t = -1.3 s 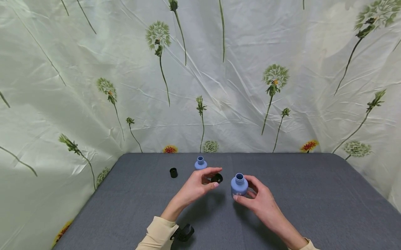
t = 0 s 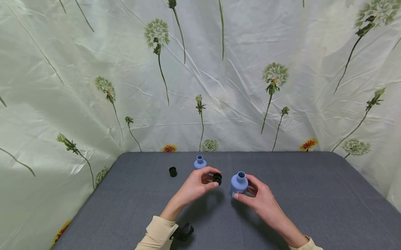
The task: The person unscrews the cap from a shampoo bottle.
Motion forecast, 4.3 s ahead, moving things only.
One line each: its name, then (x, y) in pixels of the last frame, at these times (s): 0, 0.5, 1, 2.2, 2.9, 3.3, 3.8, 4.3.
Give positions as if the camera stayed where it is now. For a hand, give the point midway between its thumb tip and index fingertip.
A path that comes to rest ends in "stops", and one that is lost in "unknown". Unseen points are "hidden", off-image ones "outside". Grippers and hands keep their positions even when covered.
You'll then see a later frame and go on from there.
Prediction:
small blue shampoo bottle: (239, 184) (241, 182) (240, 183) (249, 177) (260, 170) (267, 167) (272, 165) (273, 165)
black bottle cap: (217, 178) (217, 178) (217, 179) (218, 175) (228, 171) (234, 169) (243, 168) (248, 168)
left hand: (218, 181) (217, 180) (218, 180) (220, 177) (229, 173) (234, 171) (245, 170) (249, 170)
right hand: (234, 184) (236, 183) (235, 183) (244, 178) (257, 170) (265, 167) (270, 165) (271, 164)

